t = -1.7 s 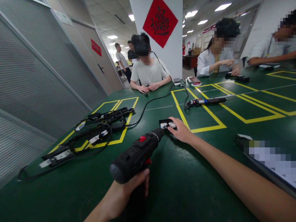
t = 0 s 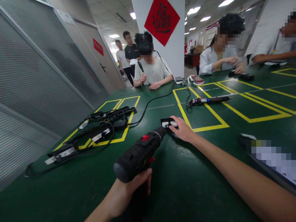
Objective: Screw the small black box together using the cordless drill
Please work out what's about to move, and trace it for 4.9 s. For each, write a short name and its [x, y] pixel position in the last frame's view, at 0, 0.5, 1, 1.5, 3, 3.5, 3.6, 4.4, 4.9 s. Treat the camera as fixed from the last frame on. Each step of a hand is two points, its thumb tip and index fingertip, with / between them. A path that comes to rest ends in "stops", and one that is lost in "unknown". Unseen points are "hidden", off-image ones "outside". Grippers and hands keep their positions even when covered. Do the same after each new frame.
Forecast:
left hand: [150, 168]/[153, 180] [150, 168]/[154, 161] [150, 168]/[157, 169] [150, 168]/[155, 165] [150, 167]/[153, 164] [150, 168]/[155, 167] [150, 168]/[155, 167] [150, 167]/[155, 164] [150, 167]/[153, 167]

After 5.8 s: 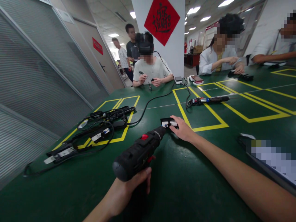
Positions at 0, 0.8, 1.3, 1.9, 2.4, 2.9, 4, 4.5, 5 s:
black and red cordless drill: [140, 154] [139, 154] [140, 155] [140, 155] [139, 154] [139, 154] [139, 155] [139, 155] [134, 163]
left hand: [150, 166]/[153, 157] [149, 167]/[154, 165] [150, 166]/[154, 169] [150, 167]/[154, 163] [149, 167]/[153, 166] [150, 167]/[154, 164] [150, 167]/[152, 165] [149, 168]/[148, 189] [145, 174]/[144, 193]

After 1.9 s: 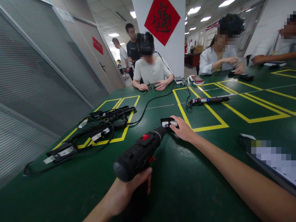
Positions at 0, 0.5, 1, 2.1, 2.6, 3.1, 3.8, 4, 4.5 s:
black and red cordless drill: [140, 155] [140, 154] [140, 154] [140, 154] [140, 155] [135, 163] [140, 168] [142, 165] [134, 164]
left hand: [151, 167]/[155, 162] [150, 167]/[154, 165] [150, 166]/[155, 163] [150, 167]/[153, 165] [149, 168]/[149, 189] [145, 174]/[144, 193] [149, 182]/[151, 185] [150, 182]/[153, 178] [147, 178]/[150, 169]

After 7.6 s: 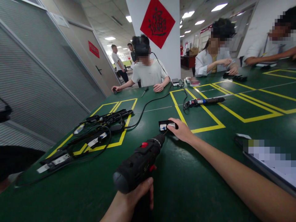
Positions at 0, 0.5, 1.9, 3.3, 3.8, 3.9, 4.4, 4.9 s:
left hand: [152, 174]/[152, 167] [152, 174]/[153, 167] [151, 175]/[151, 199] [152, 176]/[153, 194] [151, 175]/[153, 192] [151, 176]/[155, 189] [151, 176]/[155, 190] [151, 176]/[151, 201]

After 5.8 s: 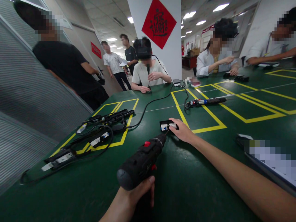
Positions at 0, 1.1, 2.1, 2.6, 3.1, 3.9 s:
left hand: [152, 174]/[153, 196] [153, 173]/[153, 192] [151, 174]/[152, 195] [152, 173]/[153, 163] [153, 172]/[157, 175] [152, 173]/[155, 166]

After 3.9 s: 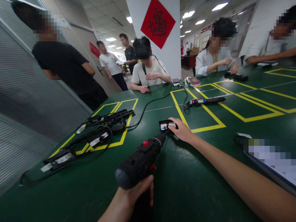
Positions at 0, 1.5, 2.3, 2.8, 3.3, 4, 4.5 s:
left hand: [151, 173]/[155, 167] [151, 173]/[155, 170] [150, 172]/[154, 168] [150, 173]/[154, 169] [150, 173]/[155, 170] [151, 172]/[154, 166] [150, 173]/[153, 179]

